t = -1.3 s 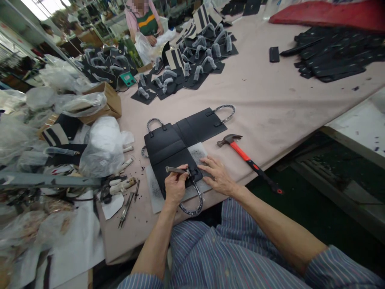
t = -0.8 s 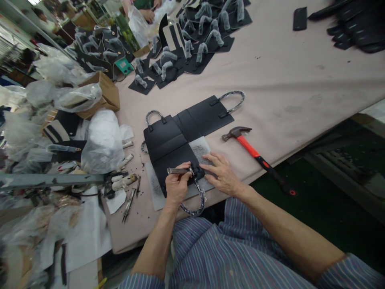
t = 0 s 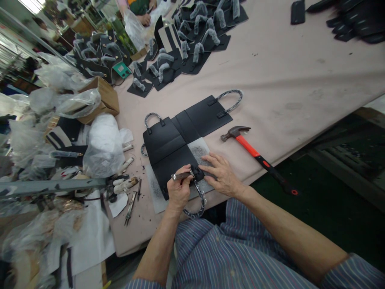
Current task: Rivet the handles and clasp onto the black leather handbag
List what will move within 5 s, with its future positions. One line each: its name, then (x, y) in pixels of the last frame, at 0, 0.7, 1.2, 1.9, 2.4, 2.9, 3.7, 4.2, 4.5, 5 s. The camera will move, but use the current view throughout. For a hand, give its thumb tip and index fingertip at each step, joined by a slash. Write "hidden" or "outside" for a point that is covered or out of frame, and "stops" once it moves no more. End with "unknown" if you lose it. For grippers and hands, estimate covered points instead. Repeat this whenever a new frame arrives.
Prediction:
metal punch with short prongs: (182, 175) (182, 178) (183, 174) (188, 171) (189, 170) (191, 170) (190, 171) (139, 176) (141, 195) (143, 199)
left hand: (190, 175)/(190, 171) (190, 177)/(190, 173) (191, 175)/(191, 172) (192, 175)/(194, 172) (192, 176)/(194, 174) (192, 175)/(194, 174) (192, 175)/(195, 173) (151, 180)/(153, 186) (144, 202)/(145, 207) (132, 206)/(129, 206)
right hand: (207, 176)/(199, 168) (207, 176)/(199, 168) (206, 176)/(199, 168) (252, 165)/(255, 166) (242, 178)/(255, 181) unknown

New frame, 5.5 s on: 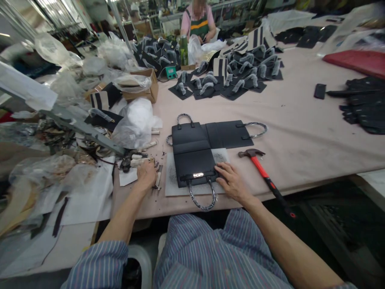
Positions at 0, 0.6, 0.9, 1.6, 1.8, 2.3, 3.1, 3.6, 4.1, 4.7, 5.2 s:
flat metal punch with long prongs: (141, 183) (141, 183) (141, 183) (141, 183) (141, 183) (141, 183) (140, 167) (178, 167) (180, 169) (182, 170) (184, 171)
left hand: (156, 168)/(153, 170) (185, 179)/(186, 179) (191, 179)/(192, 180) (182, 187)/(186, 186) (182, 186)/(187, 185) (167, 183)/(172, 177) (151, 178)/(147, 177) (187, 171)/(187, 169) (188, 173)/(187, 171) (190, 173)/(189, 172) (191, 173)/(192, 172)
right hand: (218, 177)/(214, 167) (215, 177)/(210, 172) (210, 174)/(209, 176) (215, 177)/(213, 181) (216, 177)/(214, 182) (215, 182)/(208, 172) stops

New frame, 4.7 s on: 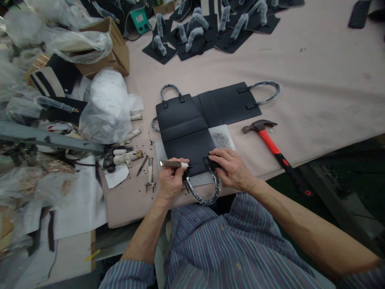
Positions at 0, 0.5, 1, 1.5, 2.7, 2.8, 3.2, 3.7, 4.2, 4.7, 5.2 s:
claw hammer with red and black handle: (276, 152) (276, 152) (276, 152) (276, 152) hidden hidden (263, 161) (278, 154) stops
flat metal punch with long prongs: (174, 164) (177, 164) (182, 164) (183, 162) (188, 158) (188, 158) (188, 160) (186, 161) (183, 160) stops
left hand: (184, 165)/(183, 165) (186, 166)/(187, 164) (188, 166)/(190, 164) (189, 166)/(191, 164) (189, 167)/(192, 165) (189, 167)/(192, 164) (190, 167)/(193, 164) (193, 166)/(194, 162) (198, 173)/(201, 173) (189, 161)/(190, 160) (191, 161)/(193, 160)
right hand: (218, 169)/(208, 159) (218, 169)/(208, 159) (218, 169)/(208, 159) (250, 154)/(246, 142) unknown

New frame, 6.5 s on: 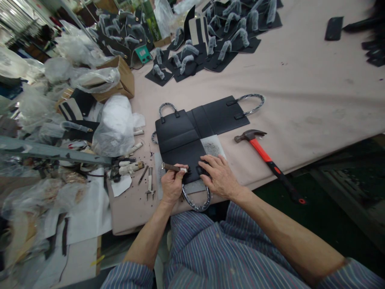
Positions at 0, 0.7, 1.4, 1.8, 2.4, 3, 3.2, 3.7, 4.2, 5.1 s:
claw hammer with red and black handle: (266, 159) (266, 159) (263, 165) (271, 140) (222, 181) (234, 179) (245, 165) (260, 159) stops
flat metal punch with long prongs: (174, 168) (181, 169) (178, 172) (179, 171) (181, 174) (181, 172) (181, 170) (182, 168) (133, 169) (123, 209)
left hand: (183, 170)/(185, 168) (188, 171)/(190, 170) (188, 173)/(190, 171) (188, 172)/(190, 171) (190, 172)/(191, 171) (189, 171)/(192, 170) (189, 172)/(191, 171) (190, 172)/(192, 169) (144, 175)/(146, 175) (153, 182)/(150, 178)
right hand: (203, 175)/(198, 164) (202, 176)/(198, 164) (261, 172)/(263, 174) (256, 167)/(259, 173) (236, 185)/(246, 192) (234, 190)/(247, 198) (245, 172)/(253, 182) (203, 175)/(197, 163) (200, 176)/(194, 165) (199, 175)/(194, 165)

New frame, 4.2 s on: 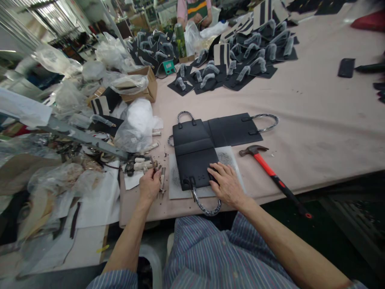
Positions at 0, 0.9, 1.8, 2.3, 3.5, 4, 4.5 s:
flat metal punch with long prongs: (153, 165) (139, 200) hidden hidden (145, 193) stops
thin metal rod punch: hidden hidden (154, 174) hidden (191, 170) stops
left hand: (159, 172)/(160, 172) (164, 180)/(161, 177) (144, 181)/(146, 181) (157, 173)/(156, 172) (195, 169)/(193, 169) (196, 169)/(193, 169) (198, 171)/(198, 172)

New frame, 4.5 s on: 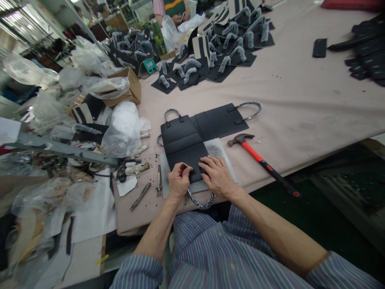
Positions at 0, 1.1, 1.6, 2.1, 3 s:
claw hammer with red and black handle: (260, 160) (257, 163) (228, 166) (225, 174) (259, 160)
right hand: (203, 174)/(199, 165) (254, 165)/(256, 166) (223, 171)/(233, 176) (223, 175)/(234, 183) (254, 161)/(255, 157)

